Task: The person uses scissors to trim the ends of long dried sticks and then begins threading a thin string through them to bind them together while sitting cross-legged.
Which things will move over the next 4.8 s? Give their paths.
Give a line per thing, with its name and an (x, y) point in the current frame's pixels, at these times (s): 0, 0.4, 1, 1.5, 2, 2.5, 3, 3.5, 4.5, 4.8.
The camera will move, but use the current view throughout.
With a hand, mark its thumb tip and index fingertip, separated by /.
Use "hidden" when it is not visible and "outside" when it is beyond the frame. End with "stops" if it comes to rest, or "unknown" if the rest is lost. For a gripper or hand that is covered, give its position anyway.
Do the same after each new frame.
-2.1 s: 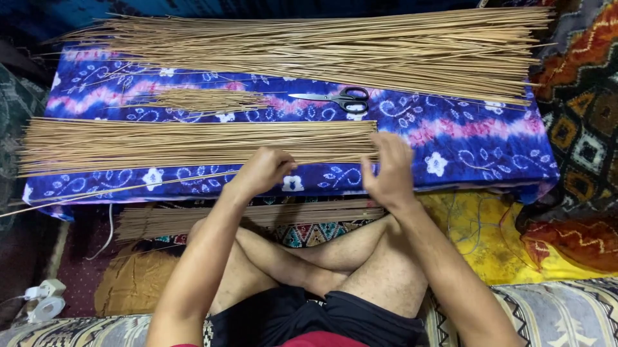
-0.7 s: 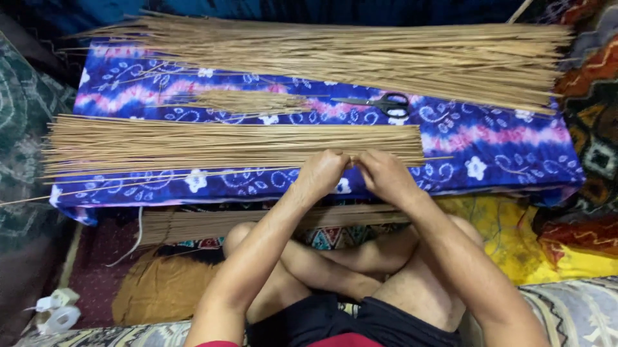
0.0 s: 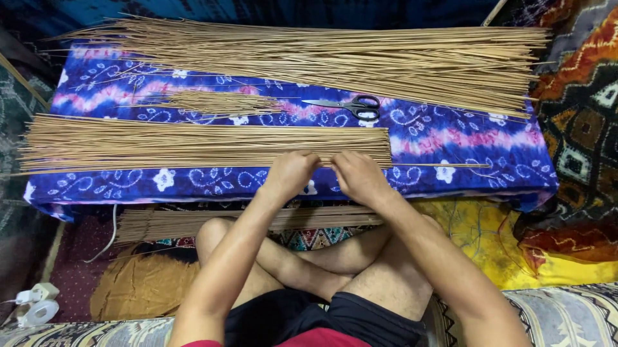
pair of long dried sticks: (261, 164) (320, 162) (349, 165) (398, 184) (383, 179) (346, 174) (339, 167) (340, 164) (340, 166) (335, 166)
left hand: (317, 165)/(315, 167) (283, 159)/(283, 160) (311, 164)/(309, 166) (285, 159)/(285, 159) (254, 139)/(260, 133) (245, 125)/(246, 112) (240, 126)/(245, 120) (239, 124)/(245, 119) (246, 124)/(253, 119) (250, 126)/(256, 121)
right hand: (336, 168)/(336, 168) (374, 162)/(373, 161) (331, 168)/(328, 167) (340, 171)/(336, 169) (343, 163)/(339, 165) (341, 171)/(335, 176) (341, 166)/(335, 168) (341, 163)/(335, 165) (366, 115)/(366, 106) (358, 115)/(361, 106)

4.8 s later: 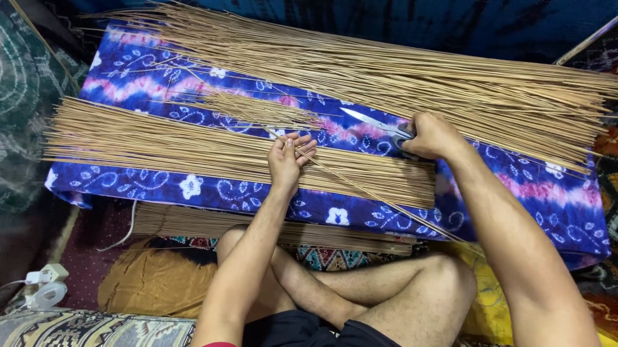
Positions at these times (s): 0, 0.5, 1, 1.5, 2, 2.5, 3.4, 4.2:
black-handled scissors: (388, 128) (327, 130) (313, 128) (310, 127) (310, 127) (312, 130) (323, 136) (371, 118)
pair of long dried sticks: (372, 196) (373, 199) (371, 198) (372, 199) (373, 201) (374, 204) (399, 223) (399, 224)
left hand: (287, 141)/(294, 135) (304, 147)/(314, 143) (308, 149)/(317, 143) (312, 149)/(322, 143) (315, 148)/(325, 143) (315, 151)/(325, 147) (327, 157)/(337, 152) (313, 157)/(323, 151)
right hand: (407, 147)/(410, 136) (342, 149)/(361, 137) (326, 136)/(339, 129) (331, 129)/(338, 127) (326, 137)/(341, 121) (331, 137)/(342, 120) (339, 147)/(349, 128) (392, 134)/(395, 123)

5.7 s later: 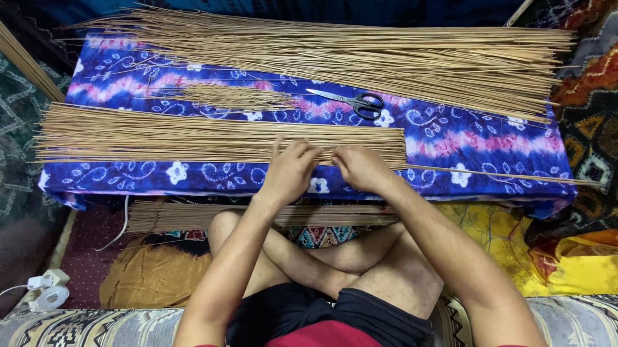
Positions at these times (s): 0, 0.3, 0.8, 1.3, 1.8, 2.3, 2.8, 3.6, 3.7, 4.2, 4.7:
pair of long dried sticks: (406, 167) (367, 165) (325, 160) (271, 152) (225, 141) (226, 127) (226, 126) hidden hidden hidden hidden
left hand: (317, 163)/(323, 153) (304, 159)/(312, 159) (318, 163)/(318, 162) (277, 153)/(278, 153) (292, 147)/(290, 147) (296, 137)/(295, 137) (292, 142)/(290, 139) (294, 144)/(289, 127) (285, 136)/(284, 125) (266, 113)/(264, 110) (273, 98)/(272, 91)
right hand: (336, 162)/(335, 164) (348, 169)/(344, 171) (348, 164)/(346, 165) (382, 159)/(380, 155) (396, 149)/(391, 147) (404, 140)/(406, 133) (402, 139)/(401, 133) (395, 138)/(417, 121) (389, 132)/(402, 112) (315, 92)/(318, 88) (319, 75)/(321, 73)

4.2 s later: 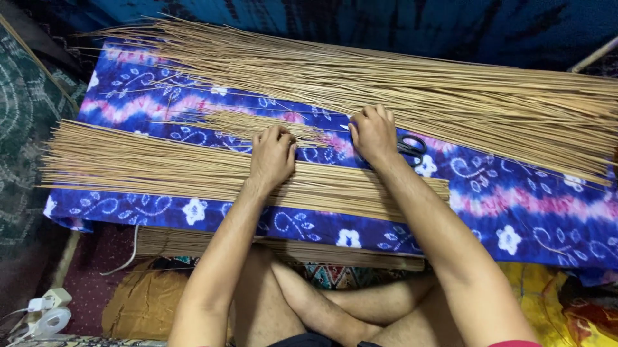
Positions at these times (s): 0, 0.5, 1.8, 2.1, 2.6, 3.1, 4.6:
long dried stick: hidden hidden (401, 190) (395, 197) (374, 196) (303, 200) hidden
left hand: (295, 147)/(292, 143) (303, 130)/(302, 122) (319, 191)/(321, 191) (309, 192)/(308, 191) (348, 200)/(346, 200) (355, 208)/(355, 208) (331, 193)/(330, 186)
right hand: (350, 126)/(353, 122) (356, 107)/(359, 106) (404, 189)/(403, 184) (429, 193)/(429, 189) (400, 207)/(400, 204) (400, 217)/(399, 213) (445, 204)/(446, 200)

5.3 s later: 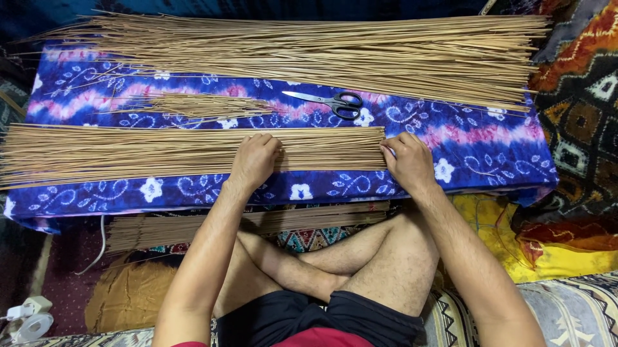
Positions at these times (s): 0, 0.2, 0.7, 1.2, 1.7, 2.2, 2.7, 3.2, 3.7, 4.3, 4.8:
long dried stick: hidden hidden (196, 159) (195, 175) (173, 184) (183, 175) (205, 182) (215, 173) (256, 164) (335, 170) (371, 178)
left hand: (277, 155)/(277, 148) (277, 153)/(277, 151) (279, 155)/(281, 153) (284, 160)/(284, 161) (276, 167)/(273, 172) (278, 165)/(278, 168) (295, 165)/(295, 167) (318, 170)/(315, 171) (315, 167)/(313, 169) (301, 168)/(298, 171) (280, 169)/(279, 170)
right hand: (384, 149)/(382, 146) (384, 150)/(383, 146) (382, 147)/(380, 143) (389, 148)/(399, 135) (380, 150)/(401, 136) (387, 146)/(413, 137) (406, 149)/(441, 134) (350, 173)/(343, 173) (332, 175)/(329, 172) (339, 179)/(335, 176) (360, 178)/(355, 175)

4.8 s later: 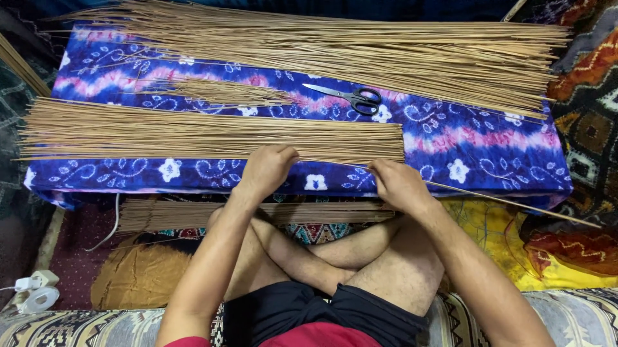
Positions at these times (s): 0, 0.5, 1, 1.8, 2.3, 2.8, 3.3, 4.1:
black-handled scissors: (348, 96) (348, 96) (348, 96) (348, 96) (347, 96) (348, 101) (318, 117) (305, 118)
long dried stick: (386, 173) (418, 189) (420, 200) (350, 168) (339, 181) (341, 192) (341, 196) (342, 202)
left hand: (297, 159)/(295, 159) (322, 161)/(320, 162) (300, 150)/(298, 148) (287, 117)/(291, 102) (288, 129)/(292, 118) (285, 134)/(288, 119) (285, 136)/(289, 121) (293, 142)/(297, 124)
right hand: (375, 173)/(370, 170) (357, 175)/(351, 173) (347, 172)/(340, 168) (354, 171)/(345, 172) (367, 113)/(367, 106) (365, 115)/(368, 106) (331, 141)/(355, 131) (319, 138)/(341, 126)

